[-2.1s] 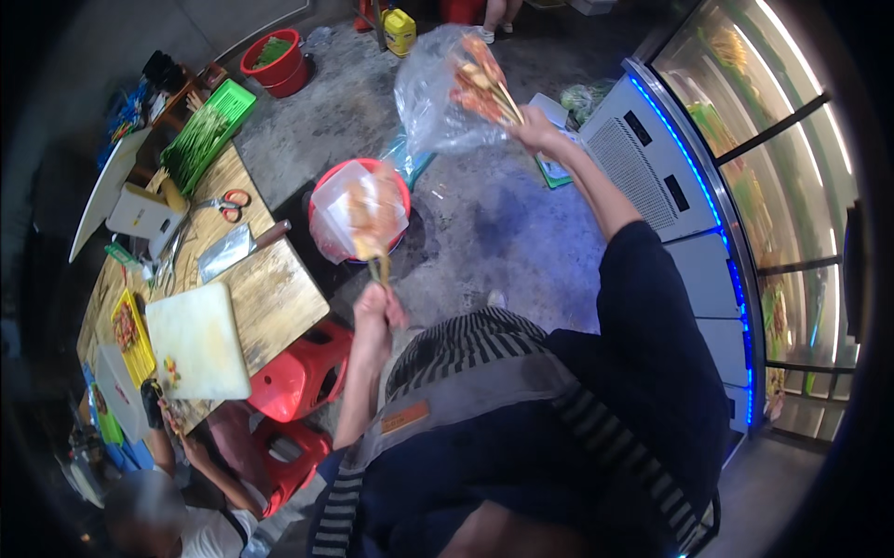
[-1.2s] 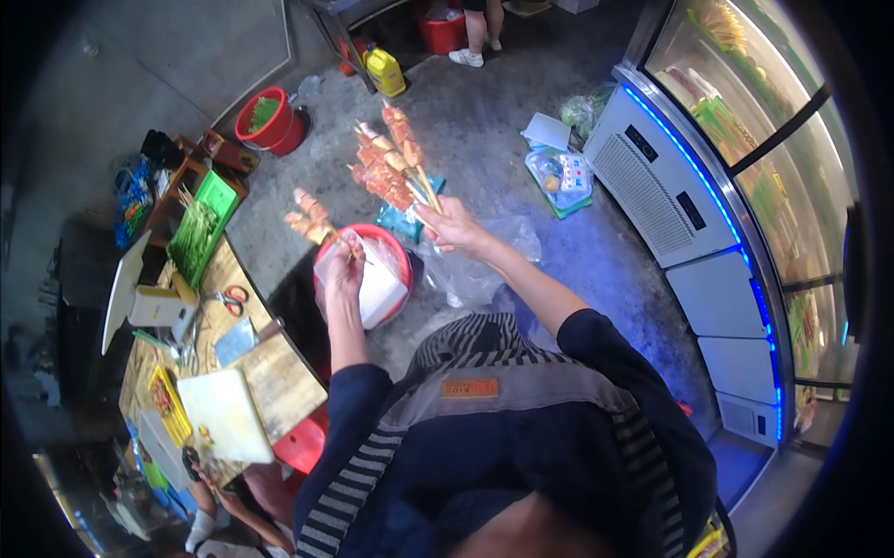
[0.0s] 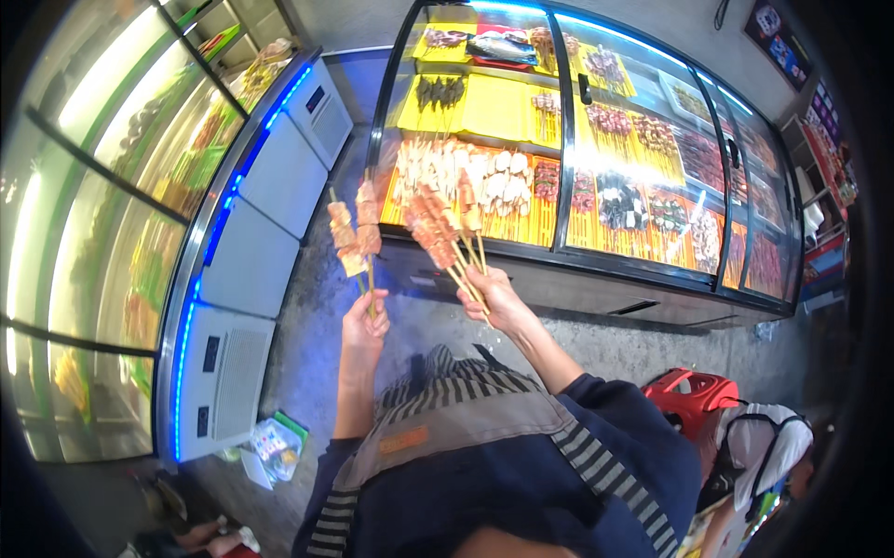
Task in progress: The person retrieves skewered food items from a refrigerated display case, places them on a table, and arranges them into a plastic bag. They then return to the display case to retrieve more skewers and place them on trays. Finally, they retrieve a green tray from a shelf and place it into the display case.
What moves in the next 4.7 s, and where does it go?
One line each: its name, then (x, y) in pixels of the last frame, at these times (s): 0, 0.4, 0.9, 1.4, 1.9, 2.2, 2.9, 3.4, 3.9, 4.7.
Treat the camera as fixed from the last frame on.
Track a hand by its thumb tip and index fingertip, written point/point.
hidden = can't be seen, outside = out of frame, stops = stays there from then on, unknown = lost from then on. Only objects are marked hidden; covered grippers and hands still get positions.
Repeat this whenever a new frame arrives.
small bunch of meat skewers: (356, 234) (442, 142) (458, 106) (479, 113) (479, 113) (479, 113) (479, 113) hidden hidden hidden
large bunch of meat skewers: (444, 226) (504, 147) (506, 110) (499, 109) stops
yellow slotted tray: (494, 109) (494, 109) (494, 109) (494, 109) (489, 117) (491, 120) (492, 118) (491, 128) (473, 126) (474, 126)
left hand: (366, 296)/(380, 295) (439, 172)/(446, 174) (459, 128)/(465, 132) (468, 137)/(468, 136) (404, 145)/(405, 134) (406, 149)/(401, 137) (459, 137)/(459, 124) (450, 136)/(454, 122) (444, 131)/(451, 118) (443, 133)/(449, 119)
right hand: (468, 266)/(465, 278) (504, 173)/(499, 180) (507, 124)/(503, 131) (508, 135)/(515, 141) (523, 152)/(525, 154) (524, 154)/(525, 156) (524, 157)/(529, 163) (555, 167)/(551, 173) (585, 177)/(582, 176) (584, 171)/(580, 180)

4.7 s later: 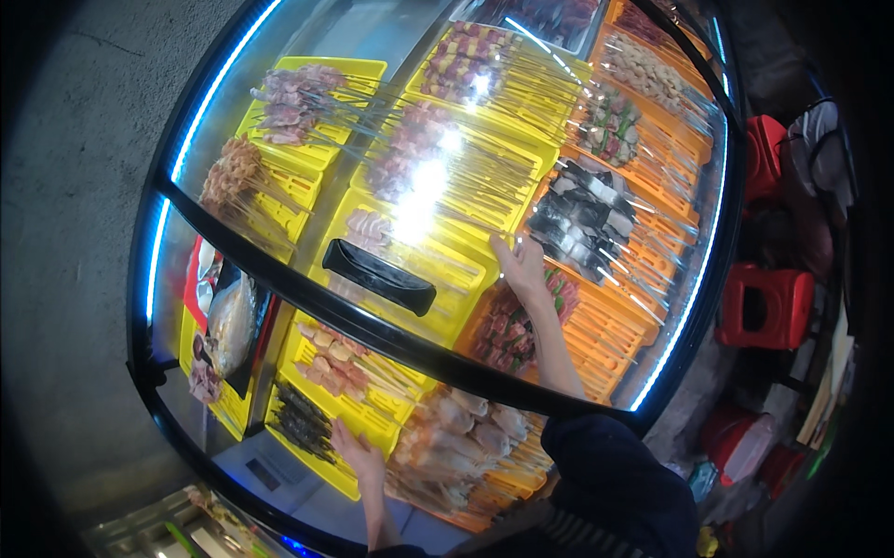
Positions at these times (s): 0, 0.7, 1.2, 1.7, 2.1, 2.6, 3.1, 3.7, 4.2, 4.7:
large bunch of meat skewers: (339, 363) (339, 363) (339, 363) (338, 356) (331, 361) (326, 369) (328, 361) (316, 386) stops
yellow tray of pale pink skewers: (402, 269) (403, 261) (375, 302) stops
left hand: (362, 438)/(339, 421) (362, 428)/(342, 405) (365, 424)/(347, 406) (399, 396)/(379, 387) (382, 390)/(386, 385) (384, 372)/(386, 366) (386, 372)/(386, 363) (374, 389)/(382, 384) (362, 394)/(373, 395) (370, 381)/(382, 384)
right hand: (495, 242)/(507, 256) (493, 255)/(495, 248) (480, 336)/(485, 332) (405, 361)/(414, 359) (384, 360)/(404, 367) (390, 372)/(411, 380) (386, 361)/(404, 360) (360, 397)/(381, 397) (382, 364)/(400, 361) (387, 387)/(404, 388)

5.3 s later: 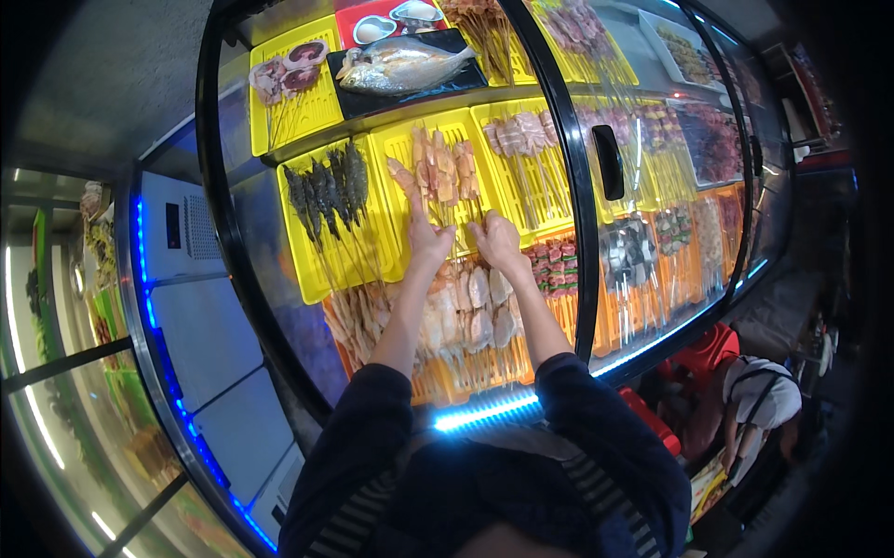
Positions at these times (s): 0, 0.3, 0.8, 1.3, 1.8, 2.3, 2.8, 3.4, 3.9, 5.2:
sliding glass door with black handle: (670, 176) (670, 176) (670, 176) (670, 176) (670, 176) (670, 176) (672, 179) (643, 180) (525, 210) (423, 289)
left hand: (452, 229)/(416, 197) (457, 229)/(425, 205) (442, 241)/(427, 214) (443, 243)/(422, 208) (441, 256)/(446, 213) (451, 254)/(444, 218) (284, 346)/(245, 339) (300, 341)/(259, 326) (300, 334)/(265, 319) (285, 448)/(274, 455)
right hand: (470, 224)/(484, 229) (477, 219)/(480, 220) (480, 255)/(493, 258) (473, 255)/(480, 259) (505, 274)/(510, 278) (564, 251)/(564, 253) (616, 147)/(620, 164) (566, 155)/(573, 175) (409, 198)/(420, 209) (292, 235)/(310, 226)

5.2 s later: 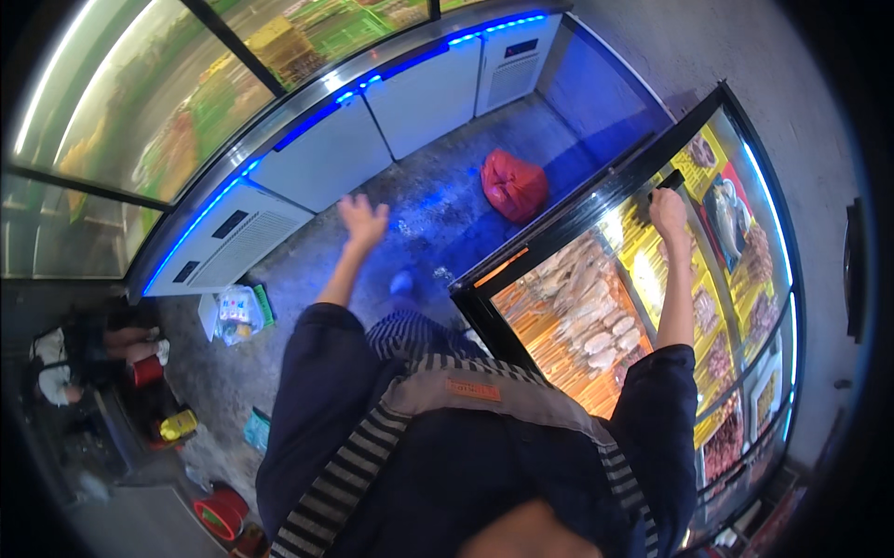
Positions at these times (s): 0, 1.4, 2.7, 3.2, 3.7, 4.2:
sliding glass door with black handle: (677, 286) (633, 363) stops
gray fridge cabinet door: (324, 156) (298, 254) (239, 274) (239, 274) (239, 274) hidden
plastic-wrapped pack of meat skewers: hidden hidden (330, 171) (338, 221) (373, 278) (394, 451)
left hand: (383, 209)/(360, 198) (294, 304)/(279, 271) (303, 184)/(306, 189) (307, 221)/(310, 228) (323, 243)/(325, 250) (417, 378)/(412, 375)
right hand: (651, 189)/(653, 199) (513, 237)/(517, 240) (371, 276)/(374, 281) (374, 241)/(368, 241) (368, 317)/(367, 314) (356, 455)/(365, 451)

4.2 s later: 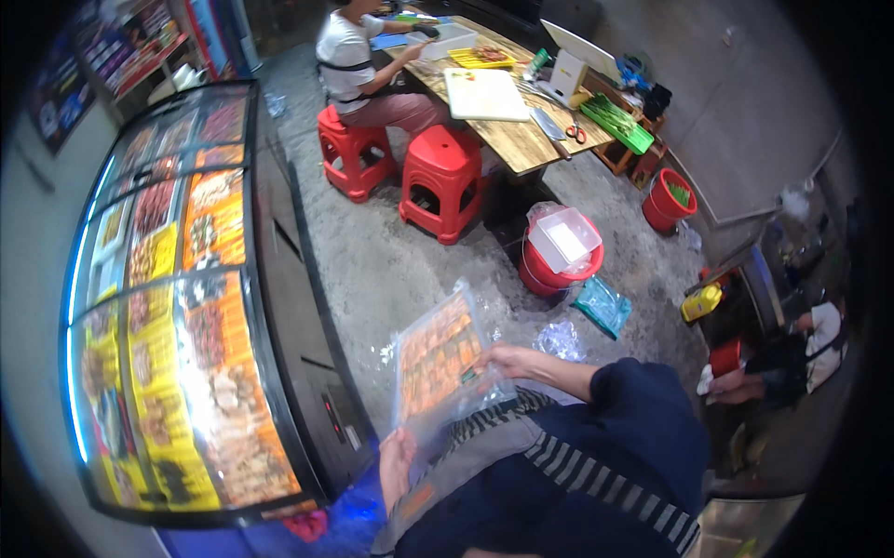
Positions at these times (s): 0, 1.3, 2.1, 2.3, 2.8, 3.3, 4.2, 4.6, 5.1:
plastic-wrapped pack of meat skewers: (440, 357) (486, 108) stops
cleaver with wooden handle: (550, 126) (551, 140) (449, 67) (442, 68) (441, 66) (451, 77) (556, 129) (545, 120) (545, 120)
left hand: (399, 428)/(404, 431) (432, 106)/(430, 108) (432, 107)/(430, 104) (432, 108)/(431, 107) (431, 111)/(431, 111) (426, 110)/(424, 108) (450, 120)/(445, 126) (458, 133)/(450, 129) (477, 142)/(473, 148)
right hand: (478, 367)/(469, 366) (565, 172)/(568, 171) (463, 88)/(468, 95) (460, 87)/(466, 93) (459, 86)/(466, 90) (473, 97)/(480, 101) (551, 156)/(563, 161) (457, 120)/(465, 121) (454, 123)/(455, 126)

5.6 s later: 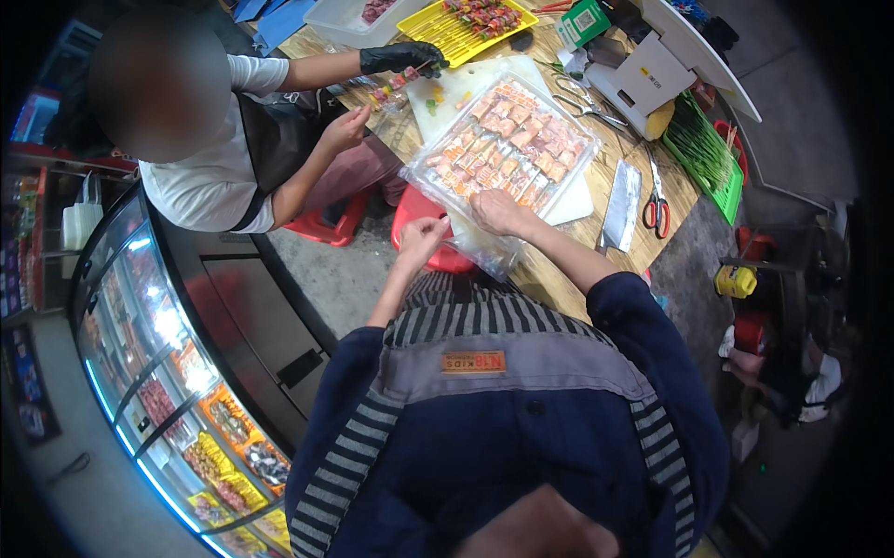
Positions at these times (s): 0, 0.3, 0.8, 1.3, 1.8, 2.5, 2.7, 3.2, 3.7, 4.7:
plastic-wrapped pack of meat skewers: (506, 149) (502, 149) (507, 151) (505, 155) (523, 155) (525, 153) (527, 163) stops
left hand: (448, 222)/(446, 232) (467, 228)/(472, 222) (446, 228)/(456, 195) (471, 234)/(472, 222) (478, 217)/(479, 205) (485, 204)/(479, 185) (487, 198)/(478, 165) (508, 240)/(509, 219) (515, 267)/(516, 254) (528, 263)/(525, 248)
right hand: (476, 214)/(484, 215) (498, 193)/(506, 196) (465, 221)/(477, 217) (486, 187)/(496, 187) (512, 198)/(521, 201) (498, 230)/(498, 220) (491, 237)/(491, 229) (516, 261)/(536, 264) (521, 240)/(528, 241) (543, 159)/(553, 162)

